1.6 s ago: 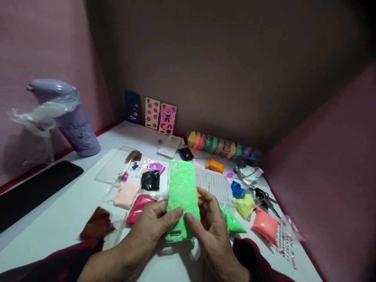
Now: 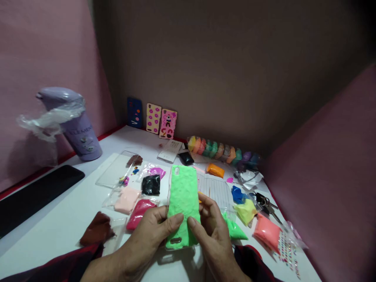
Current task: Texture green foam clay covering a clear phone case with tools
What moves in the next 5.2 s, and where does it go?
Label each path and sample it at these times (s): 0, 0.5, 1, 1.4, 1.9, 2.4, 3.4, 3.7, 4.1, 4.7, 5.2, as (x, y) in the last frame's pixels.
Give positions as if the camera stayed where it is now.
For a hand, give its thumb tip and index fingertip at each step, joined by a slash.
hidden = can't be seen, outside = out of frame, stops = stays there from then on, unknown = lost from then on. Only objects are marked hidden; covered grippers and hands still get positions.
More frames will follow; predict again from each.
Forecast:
phone case covered in green clay: (183, 205) (182, 205) (180, 200) (180, 200) (179, 199) (181, 200) (180, 199) (180, 198) (180, 197) (187, 194) (188, 194)
left hand: (186, 214)/(193, 215) (186, 212)/(192, 211) (182, 205)/(191, 202) (184, 207)/(190, 204) (181, 205)/(187, 199) (181, 205)/(188, 201) (181, 203)/(187, 200) (182, 203)/(188, 200) (183, 204)/(187, 198) (186, 224)/(191, 202) (186, 219)/(189, 209)
right hand: (191, 218)/(196, 196) (193, 217)/(197, 195) (197, 219)/(197, 196) (191, 223)/(196, 197) (195, 221)/(196, 196) (191, 225)/(192, 199) (192, 221)/(191, 200) (194, 218)/(193, 200) (193, 220)/(192, 199) (201, 216)/(203, 197) (202, 215)/(203, 195)

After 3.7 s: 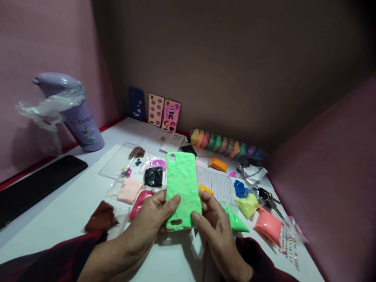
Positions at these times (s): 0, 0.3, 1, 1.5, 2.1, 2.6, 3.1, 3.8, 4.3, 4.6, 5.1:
phone case covered in green clay: (183, 190) (182, 189) (190, 186) (191, 186) (192, 186) (191, 186) (176, 181) (175, 183) (173, 185) (169, 180) (181, 188)
thin wooden stick: (204, 261) (204, 261) (204, 261) (204, 261) (204, 261) (204, 261) (204, 261) (204, 261) outside outside (271, 203)
small green clay lump: hidden hidden hidden (164, 227) (163, 226) (162, 224) (156, 214) (153, 216) (150, 217) (147, 214) (152, 222)
left hand: (185, 195)/(190, 193) (186, 195)/(190, 190) (189, 215)/(194, 194) (189, 210)/(192, 200) (184, 212)/(182, 207) (183, 196)/(183, 204) (171, 182)/(170, 194) (174, 186)/(167, 198) (171, 185)/(168, 196) (168, 187)/(165, 187) (175, 191)/(175, 203)
right hand: (196, 210)/(196, 193) (196, 211)/(195, 191) (204, 208)/(206, 190) (205, 207)/(206, 188) (205, 206)/(207, 187) (204, 209)/(206, 189) (222, 196)/(217, 188) (198, 252)/(202, 258) (187, 251)/(192, 255) (201, 264)/(198, 265) (226, 201)/(221, 200)

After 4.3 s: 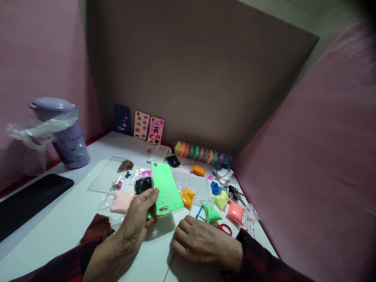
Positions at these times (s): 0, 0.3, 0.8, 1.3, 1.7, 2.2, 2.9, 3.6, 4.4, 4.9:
phone case covered in green clay: (166, 189) (162, 185) (171, 191) (175, 195) stops
thin wooden stick: (172, 259) (185, 259) (228, 190) (208, 197) (177, 202) (183, 207) (187, 203) (188, 202) stops
left hand: (165, 189)/(162, 199) (162, 190)/(159, 192) (167, 193)/(168, 203) (169, 195)/(170, 207) (170, 195)/(172, 204) (169, 194)/(169, 206) stops
right hand: (178, 241)/(183, 245) (189, 245)/(188, 248) (205, 198)/(202, 198) (200, 214)/(197, 211) (198, 235)/(191, 227) (192, 227)/(190, 229) (194, 223)/(189, 222) (194, 221)/(192, 221) (196, 219)/(194, 217) (195, 221)/(193, 220)

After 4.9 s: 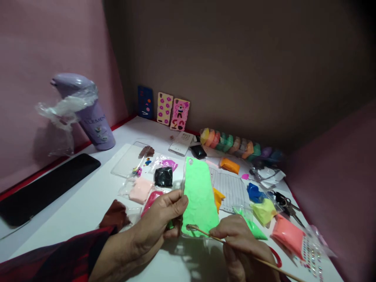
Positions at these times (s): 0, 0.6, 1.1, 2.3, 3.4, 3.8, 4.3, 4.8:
thin wooden stick: (245, 253) (246, 254) (246, 254) (249, 253) (256, 256) (254, 257) (252, 257) (246, 259)
left hand: (192, 198)/(192, 210) (194, 199)/(193, 207) (194, 198)/(193, 207) (192, 194)/(193, 207) (192, 195)/(190, 207) (190, 195)/(192, 205) (191, 194)/(195, 201) (192, 195)/(194, 202)

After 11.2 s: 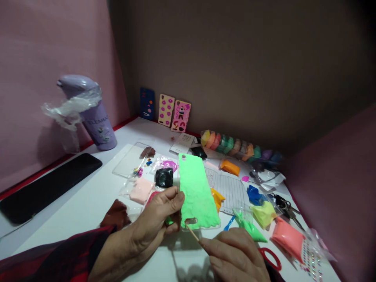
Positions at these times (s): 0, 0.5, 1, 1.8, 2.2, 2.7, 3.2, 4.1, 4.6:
phone case covered in green clay: (197, 192) (197, 192) (196, 192) (187, 178) (202, 207) (210, 222) (213, 224) (210, 215) (209, 215)
thin wooden stick: hidden (198, 240) (198, 241) (249, 177) hidden hidden hidden hidden hidden
small green clay lump: (169, 221) (169, 221) (169, 221) (159, 213) (163, 241) (169, 280) (171, 272) (171, 268) (171, 266)
left hand: (190, 192)/(193, 201) (191, 192)/(192, 201) (190, 192)/(192, 202) (180, 187)/(182, 190) (191, 212)/(187, 218) (215, 277)/(204, 267) (211, 257)/(202, 273) (211, 265)/(208, 251) (209, 258)/(208, 253)

